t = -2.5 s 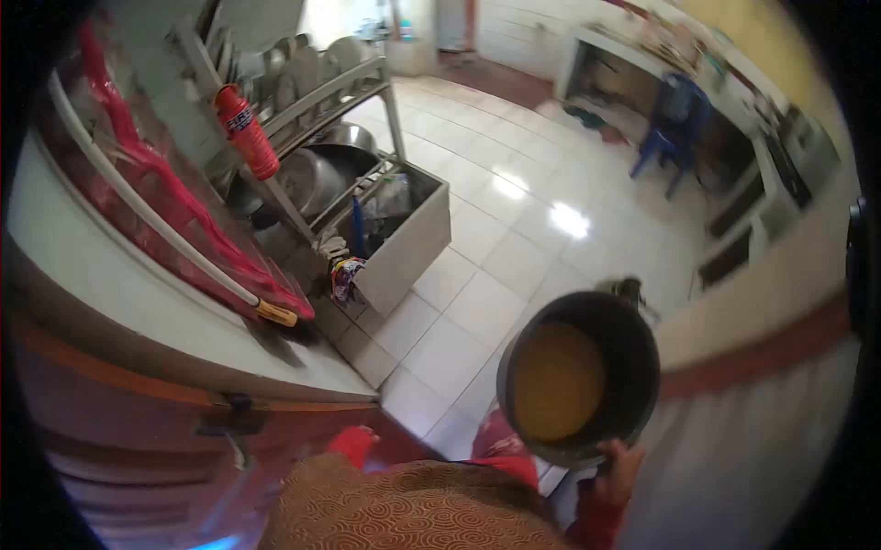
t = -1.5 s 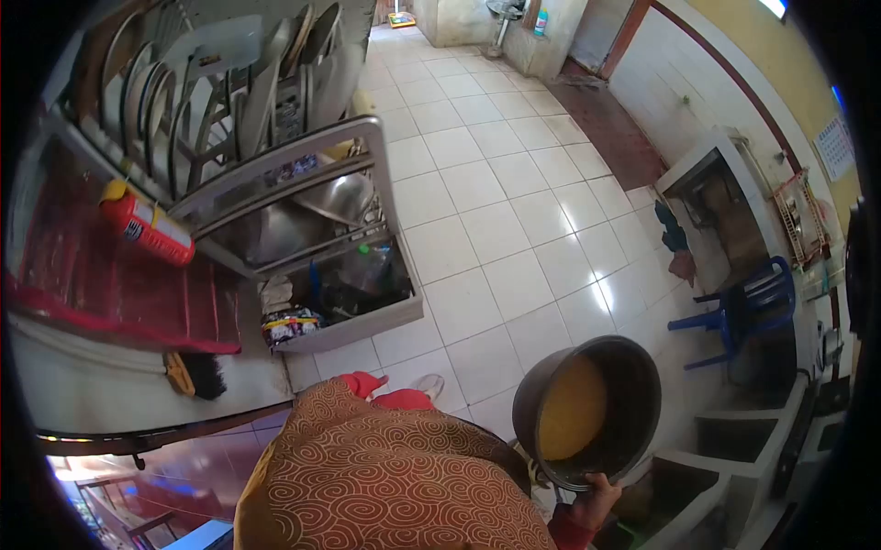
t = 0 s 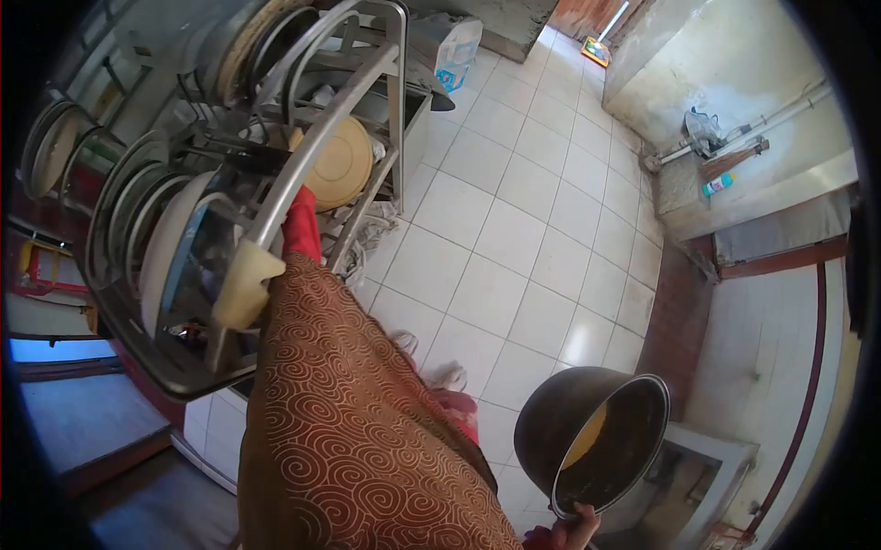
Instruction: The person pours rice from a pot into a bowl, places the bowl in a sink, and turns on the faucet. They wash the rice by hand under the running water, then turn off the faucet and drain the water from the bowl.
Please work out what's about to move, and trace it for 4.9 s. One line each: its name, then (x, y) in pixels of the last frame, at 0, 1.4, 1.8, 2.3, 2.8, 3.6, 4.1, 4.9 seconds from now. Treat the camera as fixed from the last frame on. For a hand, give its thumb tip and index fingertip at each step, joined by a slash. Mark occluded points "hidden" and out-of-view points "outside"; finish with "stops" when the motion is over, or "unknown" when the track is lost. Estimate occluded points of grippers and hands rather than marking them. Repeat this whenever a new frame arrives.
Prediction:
dark metal rice cooker pot: (592, 437) (581, 423) (581, 439) (613, 503) outside (725, 547) (735, 541) (746, 520)
yellow plastic bowl: (330, 162) (347, 155) (411, 209) (618, 397) (687, 518) (712, 540) (721, 537) (726, 514)
left hand: (293, 179)/(285, 178) (312, 163)/(308, 166) (388, 192)/(373, 200) (605, 418)/(599, 406) (663, 534)/(672, 523) (704, 545)/(712, 536) (713, 542)/(720, 535) (716, 521)/(720, 515)
right hand: (574, 504)/(571, 512) (578, 496)/(594, 483) (574, 508)/(585, 495) outside/(606, 543) outside outside outside (741, 533)/(743, 532)

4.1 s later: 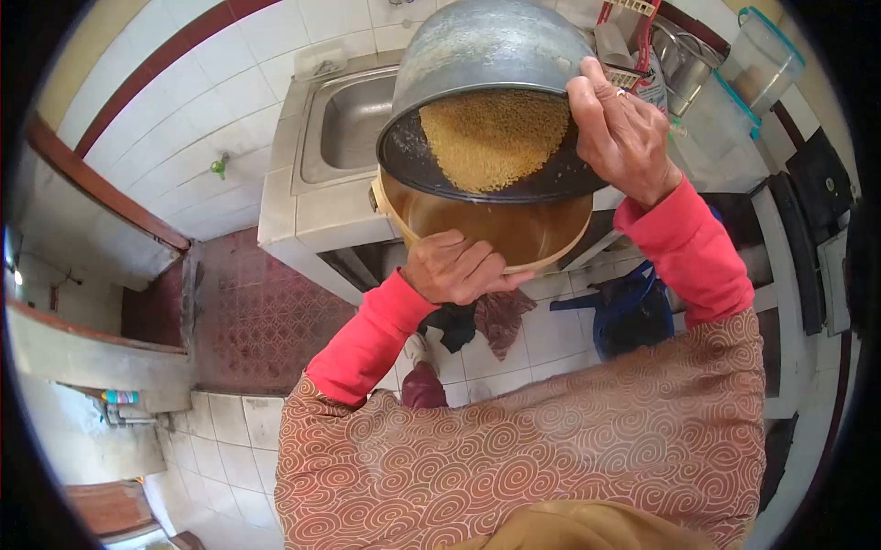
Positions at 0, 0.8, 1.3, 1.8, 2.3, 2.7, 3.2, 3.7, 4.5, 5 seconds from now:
dark metal rice cooker pot: (496, 102) (387, 53) (400, 50) (398, 30) (386, 15) (374, 31) (408, 46) (408, 51) (424, 51) (428, 50)
yellow plastic bowl: (485, 224) (407, 151) (412, 153) (412, 145) (411, 143) (412, 146) stops
left hand: (519, 265)/(475, 274) (439, 196)/(413, 197) (443, 200)/(416, 203) (442, 203)/(417, 202) (444, 200)/(416, 200) (446, 196)/(421, 197) (442, 182)/(419, 181) (362, 101)/(361, 98) (376, 104)/(378, 100) (376, 100)/(374, 95)
right hand: (576, 90)/(574, 80) (447, 34)/(440, 30) (476, 14)/(454, 7) outside outside (446, 9)/(436, 15) (465, 11)/(449, 1) outside (428, 85)/(425, 57) (424, 84)/(425, 48)

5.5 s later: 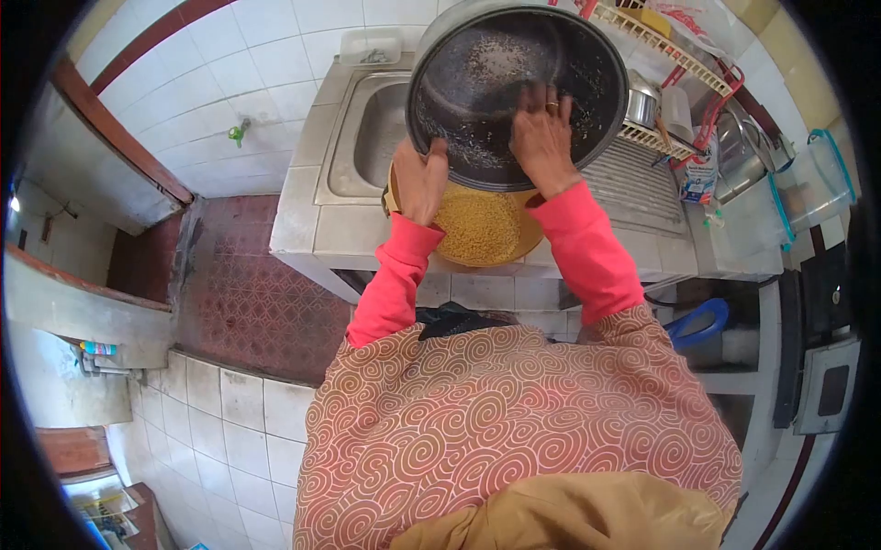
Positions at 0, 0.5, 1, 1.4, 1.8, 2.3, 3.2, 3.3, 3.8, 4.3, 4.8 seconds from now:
dark metal rice cooker pot: (518, 94) (507, 91) (513, 96) (514, 99) (526, 99) (534, 105) (532, 106) (535, 109) (515, 107) stops
left hand: (437, 143)/(436, 132) (432, 140)/(423, 119) (436, 148)/(409, 109) (439, 152)/(423, 129) (444, 157)/(429, 122) (445, 159)/(424, 109) (443, 159)/(425, 107) (441, 159)/(425, 108) (426, 160)/(408, 112) (424, 157)/(406, 106) (433, 162)/(416, 105)
right hand: (516, 124)/(526, 89) (509, 150)/(551, 119) (504, 174)/(542, 143) (487, 170)/(501, 143) (492, 148)/(479, 126) (511, 154)/(499, 122) (483, 172)/(473, 142) (473, 165)/(465, 135) (488, 185)/(484, 164) (496, 199)/(498, 171) (493, 195)/(488, 171)

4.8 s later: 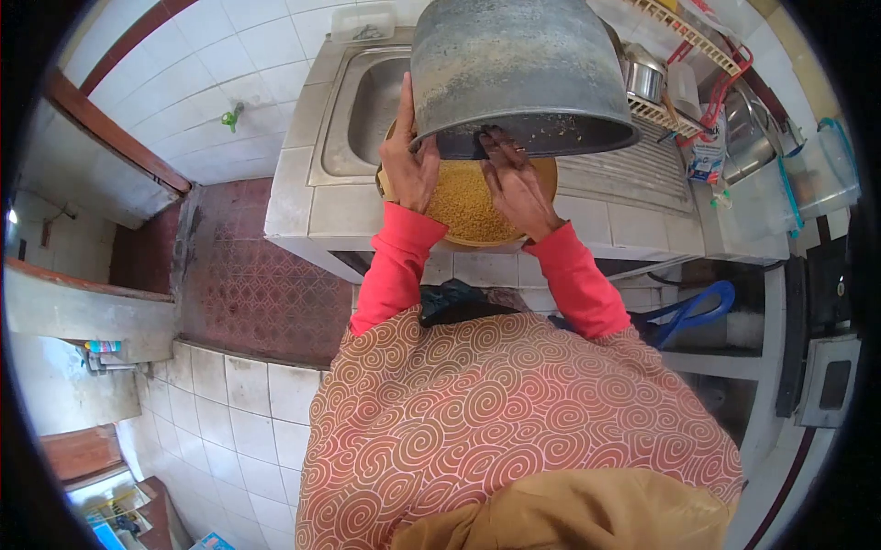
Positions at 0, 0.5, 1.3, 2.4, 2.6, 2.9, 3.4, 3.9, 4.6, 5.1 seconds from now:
dark metal rice cooker pot: (520, 77) (506, 75) (639, 119) (642, 162) (641, 160) (642, 162) (574, 115) (468, 57) (447, 57) (460, 50)
yellow plastic bowl: (467, 192) (467, 192) (471, 166) (486, 108) (480, 94) (468, 92) (450, 98) (455, 126) stops
left hand: (427, 137)/(407, 76) (409, 123)/(397, 81) (406, 166)/(388, 147) (415, 128)/(414, 123) (415, 109)/(416, 109) (413, 108)/(415, 108) (414, 115)/(411, 114) (425, 56)/(425, 70) (413, 45)/(409, 46) (427, 37)/(424, 37)
right hand: (494, 170)/(488, 145) (598, 147)/(615, 139) (674, 173)/(671, 171) (678, 195)/(670, 200) (678, 190)/(669, 199) (681, 198)/(675, 199) (637, 144)/(633, 145) (521, 65)/(520, 68) outside outside

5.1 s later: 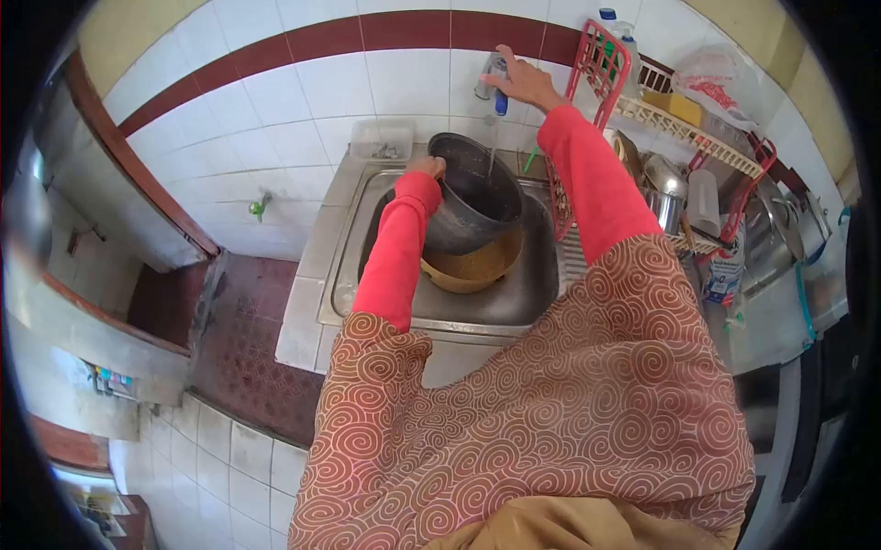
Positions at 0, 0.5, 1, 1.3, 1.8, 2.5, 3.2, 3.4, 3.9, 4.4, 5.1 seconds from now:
left hand: (437, 178)/(436, 175) (442, 168)/(441, 173) (451, 177)/(440, 170) (448, 170)/(443, 165) (441, 163)/(437, 161) (440, 151)/(435, 145) (442, 163)/(440, 158) (434, 158)/(430, 155) (453, 186)/(439, 167) (434, 162)/(430, 158) (446, 164)/(438, 153)
right hand: (487, 78)/(503, 49) (506, 220)/(502, 229) (506, 229)/(500, 230) (498, 226)/(491, 231) (501, 228)/(496, 231) (504, 223)/(499, 226) (497, 227)/(494, 232) (499, 230)/(496, 234) stops

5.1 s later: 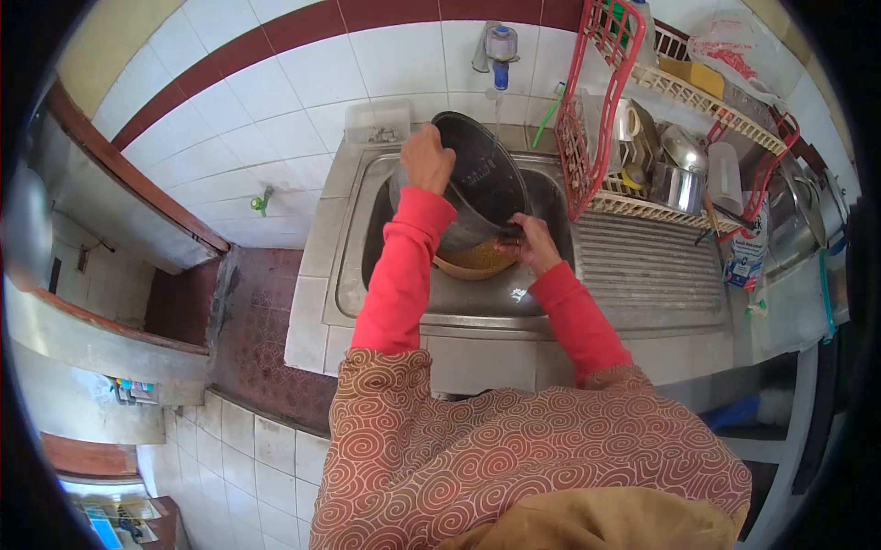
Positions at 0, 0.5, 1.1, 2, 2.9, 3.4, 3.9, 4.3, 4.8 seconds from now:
dark metal rice cooker pot: (463, 179) (469, 177) (463, 178) (470, 182) (489, 185) (467, 193) (391, 231) (359, 273) (383, 292)
left hand: (442, 149)/(433, 138) (447, 166)/(428, 143) (447, 154)/(439, 140) (447, 176)/(428, 149) (462, 180)/(442, 175) (415, 184)/(412, 191) (330, 265)/(334, 257) (305, 324)/(305, 305) (333, 342)/(331, 316)
right hand: (514, 219)/(506, 221) (513, 222)/(506, 223) (506, 216)/(500, 220) (503, 226)/(497, 225) (525, 215)/(515, 217) (554, 165)/(554, 186) (476, 43)/(503, 29) (482, 46)/(495, 26) (480, 53)/(496, 28)

